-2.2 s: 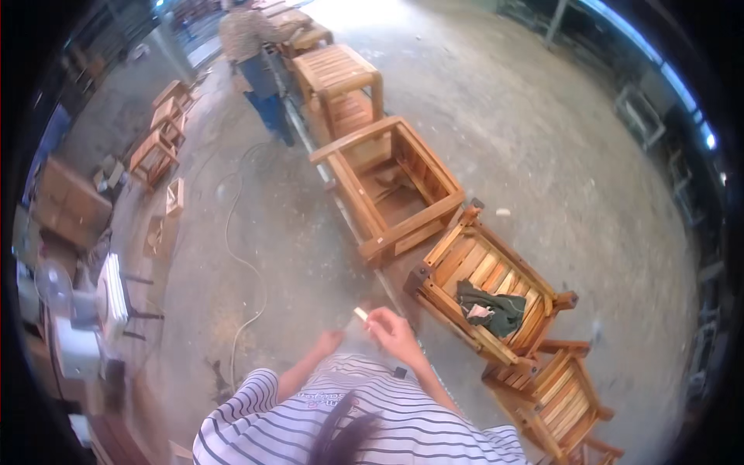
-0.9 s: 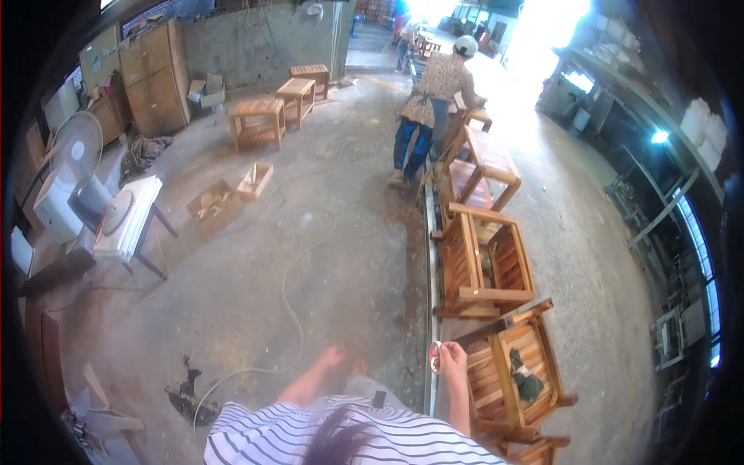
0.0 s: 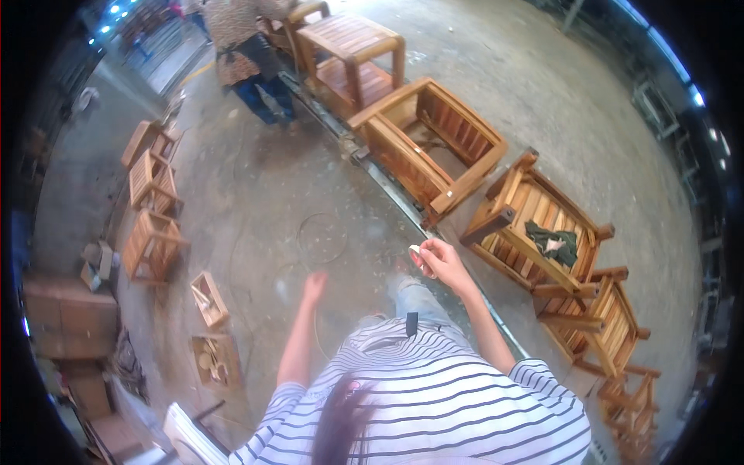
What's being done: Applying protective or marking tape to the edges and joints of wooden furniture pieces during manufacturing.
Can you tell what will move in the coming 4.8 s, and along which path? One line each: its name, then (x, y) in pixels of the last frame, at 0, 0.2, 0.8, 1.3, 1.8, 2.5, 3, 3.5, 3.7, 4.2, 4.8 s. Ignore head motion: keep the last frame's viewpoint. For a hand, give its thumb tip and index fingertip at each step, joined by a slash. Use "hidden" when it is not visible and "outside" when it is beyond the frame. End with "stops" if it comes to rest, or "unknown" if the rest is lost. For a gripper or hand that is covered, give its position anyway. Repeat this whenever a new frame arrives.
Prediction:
roll of masking tape: (418, 257) (441, 235) (459, 175) (476, 162) (401, 82) (384, 72) (391, 68) (398, 66) (403, 70) (425, 90) (449, 119)
left hand: (324, 276)/(322, 273) (325, 208)/(324, 205) (328, 183)/(327, 184) (359, 84)/(359, 84) (396, 82)/(403, 78) (379, 67)/(381, 68) (384, 64)/(387, 66) (393, 61)/(394, 65) (394, 67)/(394, 70) (418, 88)/(421, 89) (442, 114)/(444, 109)
right hand: (421, 250)/(419, 253) (443, 223)/(440, 224) (469, 164)/(466, 166) (478, 158)/(476, 161) (397, 88)/(407, 84) (381, 76)/(380, 78) (388, 68)/(389, 70) (396, 65)/(397, 67) (401, 67)/(403, 68) (425, 86)/(425, 89) (446, 114)/(445, 117)

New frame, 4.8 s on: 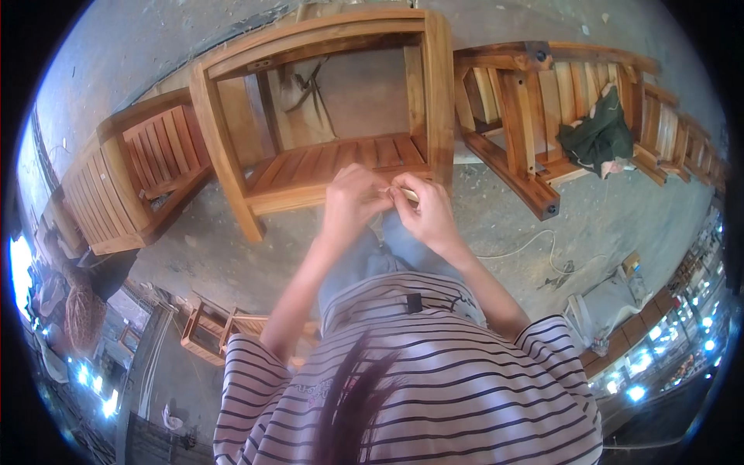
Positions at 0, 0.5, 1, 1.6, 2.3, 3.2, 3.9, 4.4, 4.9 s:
roll of masking tape: (408, 194) (379, 233) (359, 228) (491, 112) hidden hidden (374, 200) (324, 234) (293, 238)
slatted wooden side table: (331, 120) (331, 120) (331, 120) (331, 120) (333, 119) (279, 53) (298, 101) stops
left hand: (389, 197)/(382, 186) (362, 233)/(360, 218) (282, 193)/(282, 191) (232, 149)/(228, 151) (199, 101)/(219, 102) (144, 187)/(160, 156) (338, 240)/(322, 192) (312, 275)/(308, 266) (281, 263)/(279, 251)
right hand: (393, 190)/(395, 189) (368, 224)/(370, 224) (343, 231)/(349, 228) (507, 94)/(505, 95) (471, 80)/(466, 76) (484, 77)/(474, 68) (379, 237)/(377, 203) (331, 260)/(325, 242) (303, 255)/(302, 250)

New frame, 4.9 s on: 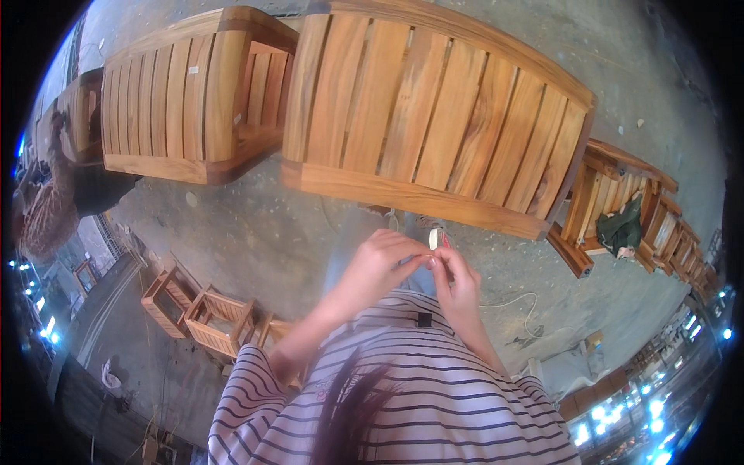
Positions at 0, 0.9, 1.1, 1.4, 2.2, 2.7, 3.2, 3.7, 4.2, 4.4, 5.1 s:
roll of masking tape: (437, 242) (419, 266) (425, 268) (443, 267) (444, 280) (479, 264) (500, 267) (499, 269) (491, 271) (489, 270) (497, 290)
left hand: (422, 262)/(426, 250) (397, 265)/(397, 256) (401, 269)/(405, 256) (418, 260)/(421, 251) (416, 43)/outside (510, 73)/(502, 41) (491, 280)/(496, 269) (490, 281)/(491, 273) (485, 283)/(487, 276) (483, 285)/(485, 277) (486, 295)/(491, 286)
right hand: (434, 260)/(434, 255) (407, 261)/(408, 261) (412, 263)/(413, 265) (428, 262)/(426, 263) (444, 281)/(445, 281) (476, 284)/(479, 257) (492, 286)/(505, 257) (496, 278)/(493, 275) (492, 277)/(491, 274) (490, 279)/(488, 274) (492, 293)/(489, 292)

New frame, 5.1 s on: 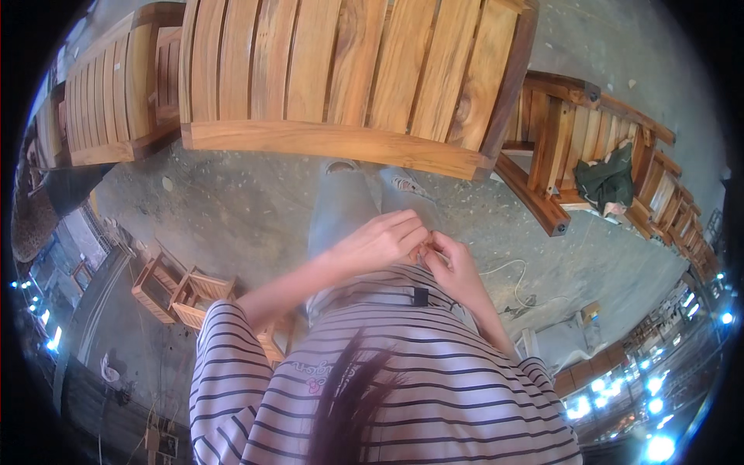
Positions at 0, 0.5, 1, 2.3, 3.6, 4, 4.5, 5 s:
roll of masking tape: (428, 246) (439, 251) (434, 269) (433, 294) (620, 259) (641, 197) (627, 254) (631, 262)
dark green cloth: (604, 181) (604, 181) (604, 181) (604, 181) (595, 173) (588, 174) (609, 216) (599, 247)
left hand: (413, 252)/(414, 241) (422, 252)/(421, 242) (400, 156)/(389, 131) (425, 299)/(429, 287) (613, 198)/(608, 178) (601, 205)/(606, 179) (634, 241)/(622, 225) (623, 264)/(620, 251)
right hand: (423, 250)/(421, 249) (429, 255)/(426, 253) (423, 269)/(419, 267) (423, 300)/(434, 278) (620, 265)/(619, 261) (645, 199)/(644, 195) (628, 258)/(630, 255) (633, 267)/(632, 263)

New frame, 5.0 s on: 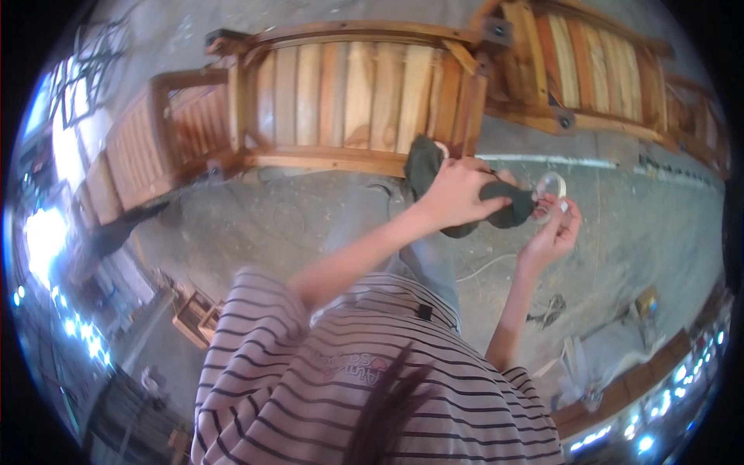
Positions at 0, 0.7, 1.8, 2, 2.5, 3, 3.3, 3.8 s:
roll of masking tape: (549, 194) (525, 143) (413, 123) (414, 124) (415, 114) (412, 124) (376, 141) (331, 144)
dark green cloth: (465, 192) (282, 153) (234, 131) (231, 129) (222, 102) (613, 33) (592, 69) (592, 69)
left hand: (505, 203)/(495, 181) (243, 155)/(262, 163) (222, 131)/(230, 127) (241, 148)/(233, 125) (231, 116)/(217, 106) (578, 102)/(574, 33) (361, 150)/(369, 114) (318, 159)/(318, 149)
right hand: (559, 202)/(558, 195) (546, 152)/(545, 145) (403, 138)/(398, 132) (404, 138)/(398, 133) (405, 133)/(404, 125) (425, 154)/(428, 141) (379, 147)/(388, 126) (334, 168)/(336, 143)

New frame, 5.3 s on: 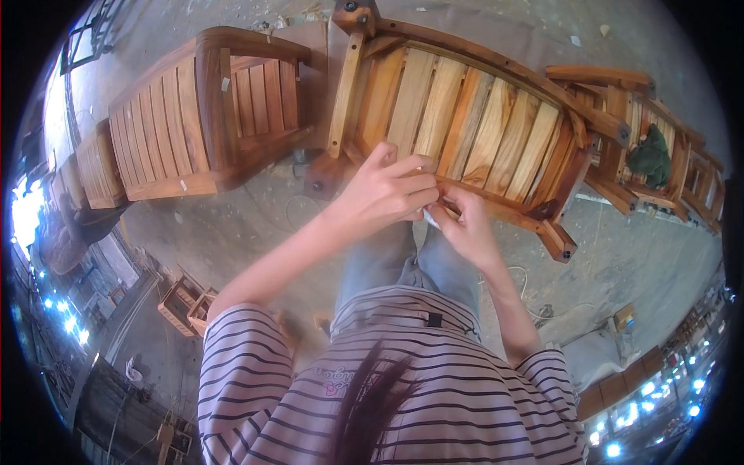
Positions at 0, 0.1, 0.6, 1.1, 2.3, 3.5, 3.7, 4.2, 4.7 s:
roll of masking tape: (432, 214) (432, 219) (442, 233) (441, 257) (467, 255) (496, 261) (498, 262) (510, 264) (511, 267)
left hand: (415, 212)/(424, 195) (412, 220)/(421, 202) (411, 236)/(421, 218) (331, 146)/(324, 140) (325, 133)/(309, 128) (330, 131)/(322, 126) (330, 133)/(321, 133) (323, 128)/(310, 137) (310, 125)/(301, 128)
right hand: (430, 202)/(427, 195) (425, 211)/(423, 205) (427, 233)/(425, 230) (427, 255)/(428, 253) (455, 255)/(453, 254) (487, 261)/(483, 260) (490, 262)/(485, 260) (501, 263)/(499, 261) (502, 268)/(502, 265)

